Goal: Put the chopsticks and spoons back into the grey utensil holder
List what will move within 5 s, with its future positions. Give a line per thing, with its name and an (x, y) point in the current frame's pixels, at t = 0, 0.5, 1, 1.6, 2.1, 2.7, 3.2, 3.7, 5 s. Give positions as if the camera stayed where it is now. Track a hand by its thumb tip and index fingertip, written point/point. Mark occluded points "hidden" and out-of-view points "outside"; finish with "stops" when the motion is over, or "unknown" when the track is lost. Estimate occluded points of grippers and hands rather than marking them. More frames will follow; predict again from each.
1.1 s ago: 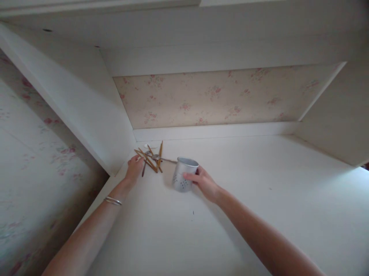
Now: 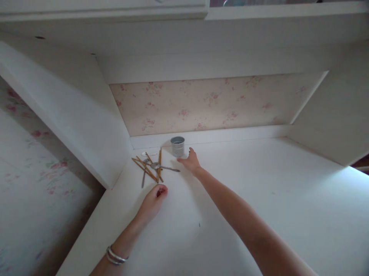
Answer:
left hand: (167, 190)/(167, 191) (195, 195)/(196, 194) (207, 205)/(209, 204) (208, 205)/(210, 207) (206, 205)/(208, 201) (207, 205)/(210, 207) stops
right hand: (178, 159)/(189, 148) (196, 216)/(194, 216) (200, 218)/(198, 222) (200, 217)/(198, 221) (200, 218)/(201, 224) stops

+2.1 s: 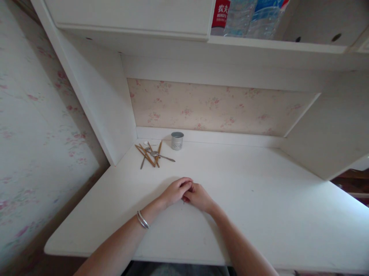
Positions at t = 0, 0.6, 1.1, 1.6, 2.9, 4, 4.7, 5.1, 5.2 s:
light wooden chopstick: hidden hidden hidden hidden hidden hidden (161, 168) (158, 181) (156, 186)
metal spoon: (164, 157) (164, 157) (164, 157) (164, 157) (164, 157) (167, 152) (167, 182) (166, 191) (166, 191)
white ceramic spoon: (148, 143) (148, 143) (148, 143) (148, 143) (148, 143) hidden (147, 159) (148, 164) (149, 165)
left hand: (192, 183)/(194, 183) (192, 184)/(194, 187) (192, 183)/(194, 187) (192, 183)/(194, 187) (192, 183)/(195, 187) (168, 149)/(162, 141) (165, 174)/(163, 166) (164, 177)/(162, 169) (163, 176)/(161, 169)
right hand: (185, 194)/(185, 199) (186, 195)/(185, 199) (186, 195)/(185, 200) (186, 194)/(185, 200) (186, 194)/(185, 198) (181, 190)/(178, 193) (181, 193)/(178, 196) (181, 166)/(181, 161) (179, 154)/(182, 146)

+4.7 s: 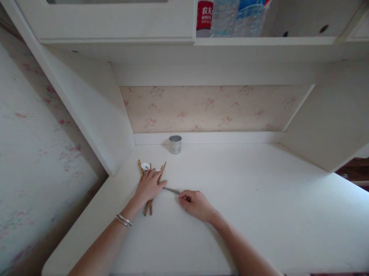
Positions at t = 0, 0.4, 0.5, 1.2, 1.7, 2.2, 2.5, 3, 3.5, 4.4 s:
grey perforated utensil holder: (175, 144) (175, 144) (175, 144) (182, 152) (198, 181) stops
light wooden chopstick: hidden hidden hidden hidden hidden hidden (143, 189) (143, 188) (150, 172) (197, 162)
light wooden chopstick: (161, 175) (157, 188) (156, 194) stops
metal spoon: (168, 189) (167, 198) stops
left hand: (165, 181)/(162, 172) (163, 184)/(161, 176) (162, 183)/(161, 176) (159, 183)/(158, 176) (159, 182)/(157, 178) (149, 178)/(150, 178) (141, 181)/(140, 183) (145, 181)/(142, 188) (151, 167)/(152, 171) (199, 166)/(200, 167)
right hand: (181, 200)/(179, 203) (180, 171)/(180, 165) (178, 159)/(180, 150) (187, 151)/(186, 150) (205, 185)/(203, 182) (204, 191)/(202, 181) (207, 188)/(208, 179) (207, 189)/(207, 180) (210, 186)/(209, 178) (212, 185)/(210, 179)

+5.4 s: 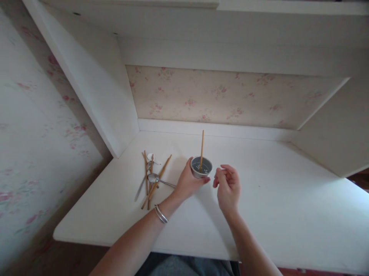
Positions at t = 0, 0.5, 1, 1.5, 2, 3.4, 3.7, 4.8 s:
light wooden chopstick: hidden hidden (156, 176) (151, 182) (163, 174) (206, 153) (204, 152) (210, 151)
left hand: (212, 179)/(198, 158) (210, 183)/(199, 164) (210, 182)/(200, 164) (210, 183)/(200, 164) (197, 170)/(192, 164) (212, 187)/(204, 165) (212, 186)/(204, 165) (208, 187)/(200, 161)
right hand: (217, 171)/(217, 168) (151, 186)/(155, 186) (153, 184)/(155, 185) (148, 181)/(147, 183) (161, 180)/(169, 163) (208, 162)/(206, 157) (204, 156)/(203, 156) (210, 151)/(208, 157)

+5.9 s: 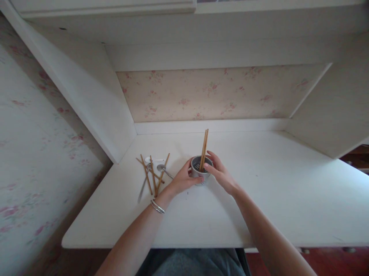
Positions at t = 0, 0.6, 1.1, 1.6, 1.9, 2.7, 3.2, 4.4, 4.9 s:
light wooden chopstick: (163, 175) (162, 173) (164, 167) (160, 165) (160, 159) (194, 146) (198, 152) stops
left hand: (206, 180)/(202, 158) (165, 174)/(162, 178) (165, 169)/(163, 172) (159, 169)/(163, 165) (162, 162)/(163, 161) (197, 150)/(197, 151) (199, 157)/(200, 156) unknown
right hand: (204, 164)/(206, 152) (199, 176)/(203, 160) (200, 176)/(203, 160) (200, 176)/(203, 161) (200, 176)/(203, 161) (199, 179)/(201, 161) (199, 180)/(201, 161) (151, 177)/(156, 176) (146, 176)/(149, 174)

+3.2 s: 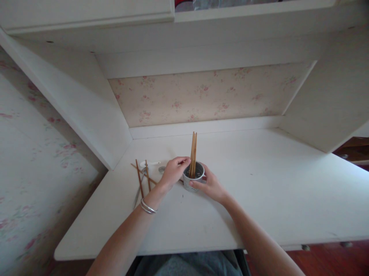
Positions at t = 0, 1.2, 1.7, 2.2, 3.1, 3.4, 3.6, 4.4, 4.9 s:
brown wooden chopstick: (149, 183) (146, 184) (146, 183) (171, 144) (196, 154) stops
brown wooden chopstick: (140, 179) (140, 179) (140, 179) (140, 179) (140, 179) (140, 179) (140, 179) (139, 180) (135, 168)
right hand: (191, 183)/(193, 163) (144, 182)/(149, 181) (139, 181)/(142, 180) (171, 144)/(170, 150) (197, 159)/(194, 162) (197, 160)/(195, 157) (194, 175)/(196, 157) (190, 180)/(195, 160) (190, 180)/(195, 160)

